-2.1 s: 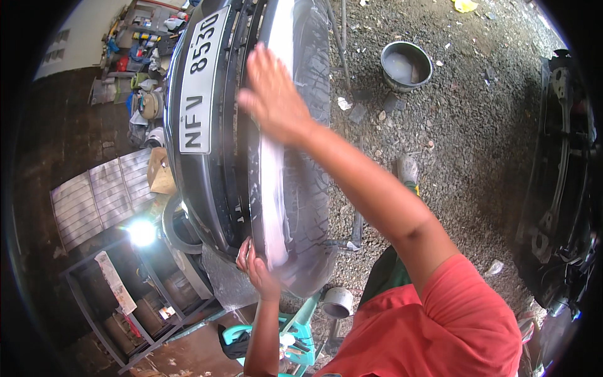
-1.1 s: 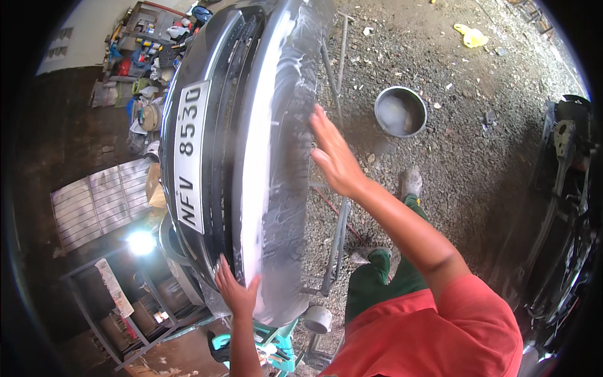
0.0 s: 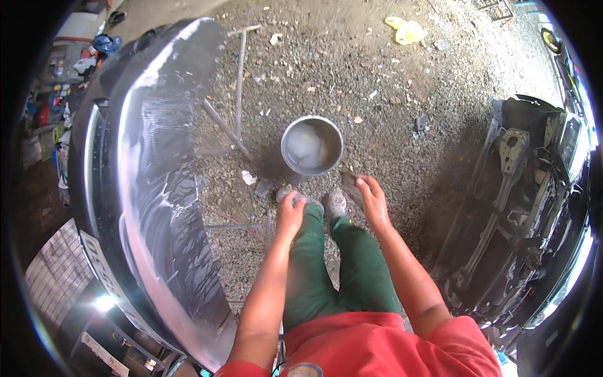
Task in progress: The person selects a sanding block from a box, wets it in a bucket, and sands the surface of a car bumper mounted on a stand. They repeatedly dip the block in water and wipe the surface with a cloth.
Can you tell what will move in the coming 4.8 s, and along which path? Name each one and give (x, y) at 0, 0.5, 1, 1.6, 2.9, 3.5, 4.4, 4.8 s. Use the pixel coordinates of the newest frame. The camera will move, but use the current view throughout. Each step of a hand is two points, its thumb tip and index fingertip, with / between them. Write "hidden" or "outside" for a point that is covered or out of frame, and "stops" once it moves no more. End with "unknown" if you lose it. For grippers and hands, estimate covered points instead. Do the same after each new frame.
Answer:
sanding block: (351, 185) (322, 150) (325, 148) (327, 170) (314, 162) (309, 164) (320, 153) (331, 151)
dark sandpaper sheet: hidden (301, 137) (305, 142) (295, 150) (307, 155) (306, 156) (323, 147) (333, 145)
left hand: (302, 199)/(294, 191) (305, 159)/(298, 151) (306, 157)/(304, 160) (295, 165)/(296, 164) (304, 162)/(307, 159) (305, 166)/(306, 163) (310, 146)/(306, 143) (316, 150)/(313, 150)
right hand: (358, 180)/(355, 179) (320, 138)/(326, 143) (319, 154)/(321, 156) (322, 171)/(321, 167) (315, 167)/(321, 154) (310, 168)/(317, 155) (319, 150)/(324, 151) (329, 149)/(333, 154)

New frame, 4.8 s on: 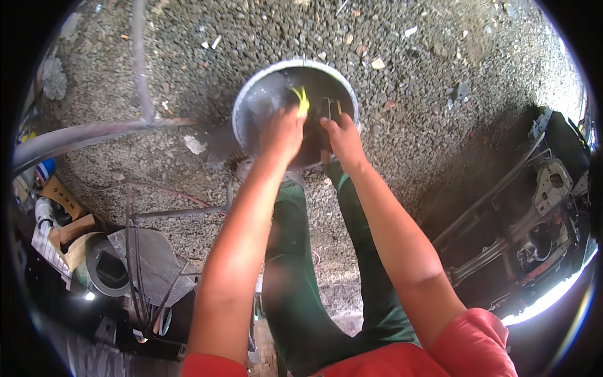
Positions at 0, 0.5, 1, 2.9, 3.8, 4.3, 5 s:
sanding block: (327, 121) (352, 138) hidden (438, 282) (400, 292) (410, 289) (288, 331)
dark sandpaper sheet: (334, 115) (353, 135) hidden (438, 281) (400, 291) (409, 289) (286, 331)
yellow and dark cloth: (300, 102) (329, 251) (306, 224) outside outside outside outside
left hand: (299, 118)/(294, 113) (292, 214)/(283, 195) (346, 191)/(333, 187) outside (223, 364)/(216, 371) (239, 358)/(231, 359) outside
right hand: (323, 120)/(328, 124) (343, 130)/(339, 127) (326, 121)/(320, 113) (427, 290)/(444, 272) (392, 297)/(405, 284) (405, 295)/(413, 283) (293, 336)/(291, 326)

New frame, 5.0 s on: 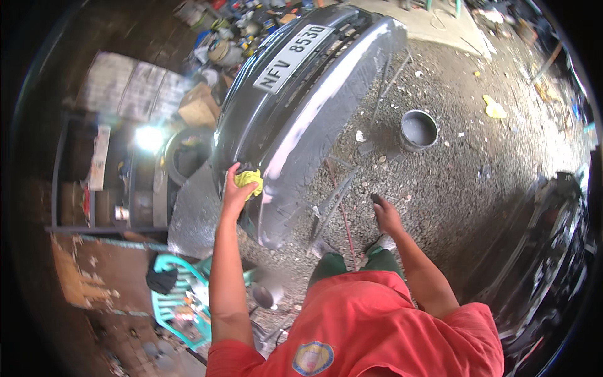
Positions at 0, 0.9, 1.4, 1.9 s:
sanding block: (377, 201) (275, 171) (284, 155) (306, 119)
dark sandpaper sheet: (376, 199) (275, 169) (284, 153) (307, 118)
yellow and dark cloth: (248, 179) (269, 133) (261, 132) (266, 131)
left hand: (258, 184)/(243, 163) (274, 128)/(274, 119) (252, 120)/(265, 118) (258, 119)/(267, 121)
right hand: (378, 206)/(381, 197) (273, 169)/(288, 160) (282, 153)/(298, 147) (296, 127)/(310, 120)

